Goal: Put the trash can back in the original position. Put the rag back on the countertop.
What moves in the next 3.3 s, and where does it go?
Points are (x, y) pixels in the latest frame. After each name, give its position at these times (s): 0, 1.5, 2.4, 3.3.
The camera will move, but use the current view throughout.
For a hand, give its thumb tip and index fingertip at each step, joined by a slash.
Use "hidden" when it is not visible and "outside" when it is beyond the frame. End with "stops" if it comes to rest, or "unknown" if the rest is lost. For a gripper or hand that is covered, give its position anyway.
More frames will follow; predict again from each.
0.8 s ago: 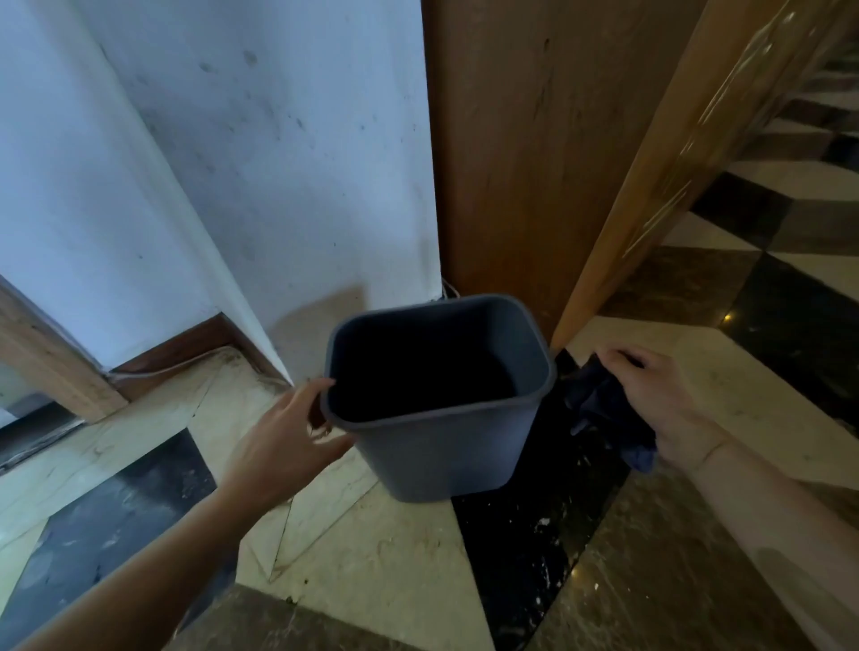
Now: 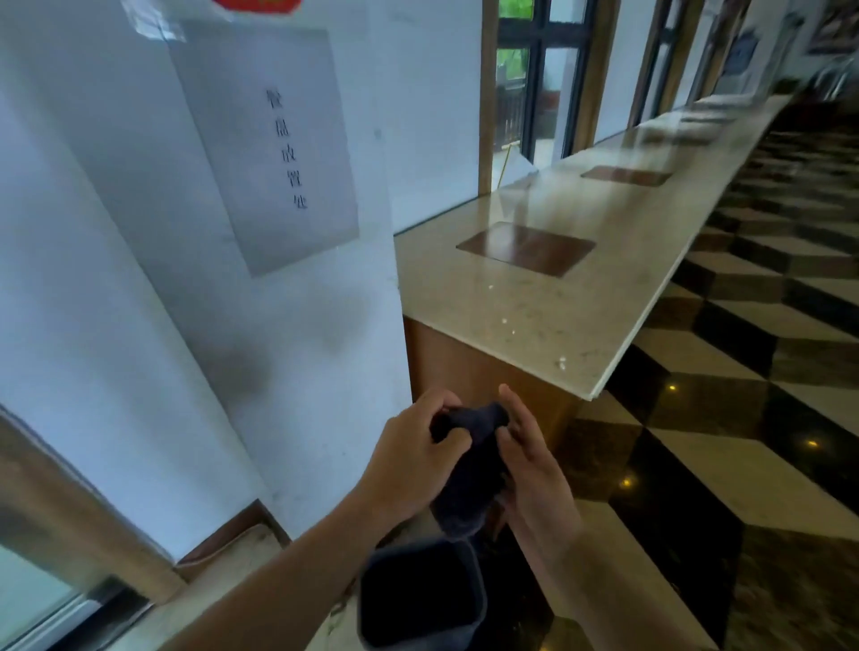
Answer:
dark blue rag: (470, 468) (761, 153) (598, 221) (568, 306)
left hand: (459, 422)/(467, 417) (664, 81)/(677, 62) (557, 182)/(558, 184) (542, 274)/(534, 277)
right hand: (491, 428)/(482, 398) outside/(849, 88) (640, 183)/(635, 186) (589, 281)/(593, 287)

